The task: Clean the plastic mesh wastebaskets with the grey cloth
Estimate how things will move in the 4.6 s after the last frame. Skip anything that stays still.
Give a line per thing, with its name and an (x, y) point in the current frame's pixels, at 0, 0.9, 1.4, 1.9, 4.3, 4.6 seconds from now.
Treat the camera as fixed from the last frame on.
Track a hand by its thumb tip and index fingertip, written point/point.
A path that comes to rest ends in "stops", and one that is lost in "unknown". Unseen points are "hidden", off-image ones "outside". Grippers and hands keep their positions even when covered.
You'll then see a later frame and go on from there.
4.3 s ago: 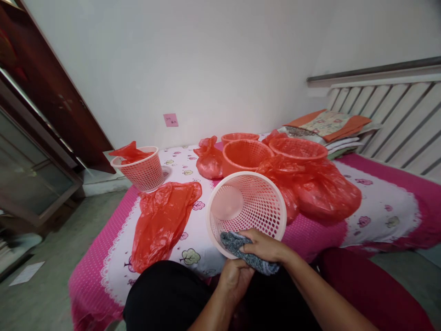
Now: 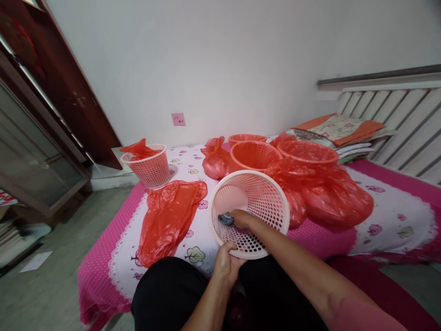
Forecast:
pale pink mesh wastebasket: (248, 210) (244, 211) (236, 220) (239, 219) hidden (248, 224)
grey cloth: hidden (274, 285) (326, 273) (319, 245) (277, 198) (287, 208)
left hand: (239, 244)/(240, 232) (238, 240)/(239, 239) (224, 246)/(215, 235) (214, 229)/(201, 214) unknown

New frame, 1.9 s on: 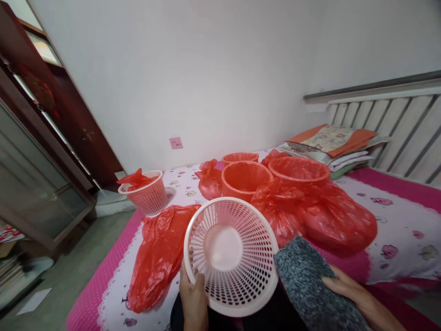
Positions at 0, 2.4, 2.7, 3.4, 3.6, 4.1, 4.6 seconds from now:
pale pink mesh wastebasket: (230, 255) hidden (240, 259) (240, 259) (240, 259) (240, 256) (242, 251)
grey cloth: (314, 288) (267, 229) (278, 241) (279, 253) (280, 255) (288, 273) (284, 285)
right hand: (319, 272)/(299, 257) (263, 213)/(264, 211) (270, 231)/(277, 228) (276, 241)/(282, 236) (277, 241)/(282, 237) (289, 259)/(288, 250) (292, 288)/(276, 263)

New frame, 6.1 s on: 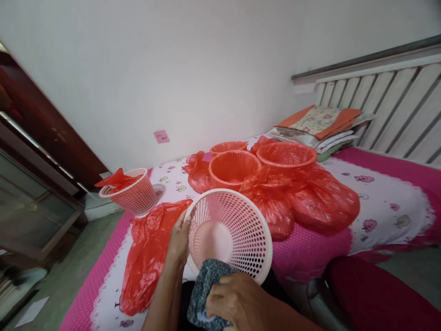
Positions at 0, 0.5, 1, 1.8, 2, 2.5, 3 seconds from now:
pale pink mesh wastebasket: (227, 237) (220, 242) (211, 244) (216, 265) (216, 265) (210, 267) (212, 252)
grey cloth: (209, 292) (238, 295) (263, 257) (280, 272) (282, 274) (271, 284) (264, 279)
left hand: (193, 214)/(195, 206) (189, 228)/(188, 213) (178, 236)/(178, 221) (175, 254)/(174, 240) (174, 254)/(172, 242) (171, 263)/(165, 254) (181, 274)/(179, 269)
right hand: (216, 329)/(212, 319) (252, 311)/(244, 322) (278, 278)/(265, 276) (259, 251)/(258, 244) (261, 250)/(260, 243) (255, 275)/(257, 269) (256, 276)/(254, 269)

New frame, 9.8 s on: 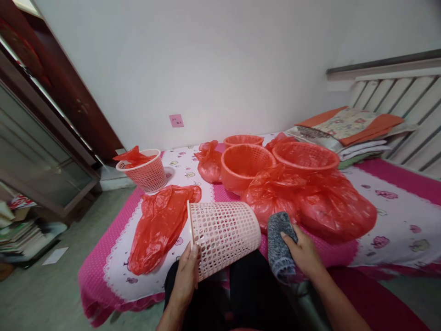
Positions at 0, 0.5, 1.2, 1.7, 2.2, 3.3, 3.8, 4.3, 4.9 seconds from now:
grey cloth: (280, 243) (268, 235) (265, 234) (240, 221) (209, 226) (214, 263) (220, 279) (234, 271) (267, 230)
right hand: (283, 231)/(281, 228) (268, 226)/(267, 222) (263, 220)/(261, 219) (237, 213)/(233, 209) (210, 230)/(201, 222) (222, 281)/(204, 274) (222, 294)/(215, 296) (249, 278)/(238, 279) (268, 221)/(268, 217)

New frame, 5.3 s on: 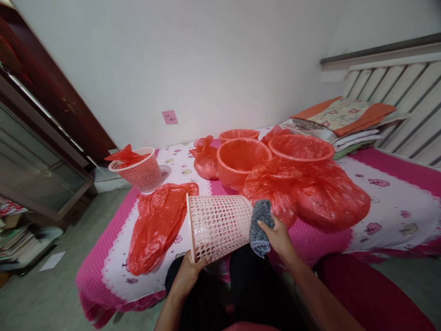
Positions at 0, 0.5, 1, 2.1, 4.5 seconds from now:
grey cloth: (261, 226) (250, 218) (238, 220) (202, 248) (266, 232)
left hand: (214, 254)/(216, 243) (215, 254)/(215, 243) (215, 254)/(217, 243) (203, 271)/(206, 258) unknown
right hand: (259, 220)/(259, 214) (246, 211)/(244, 205) (234, 215)/(233, 205) (211, 265)/(195, 252) (265, 222)/(263, 218)

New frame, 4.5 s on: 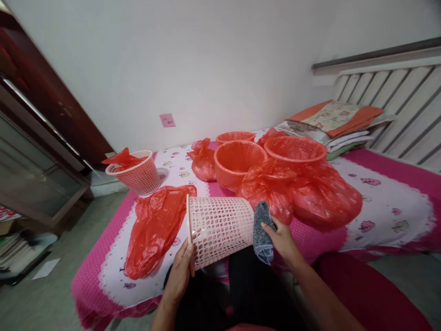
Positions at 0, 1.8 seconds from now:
grey cloth: (263, 232) (198, 230)
right hand: (262, 222)/(260, 218) (201, 245)/(192, 232)

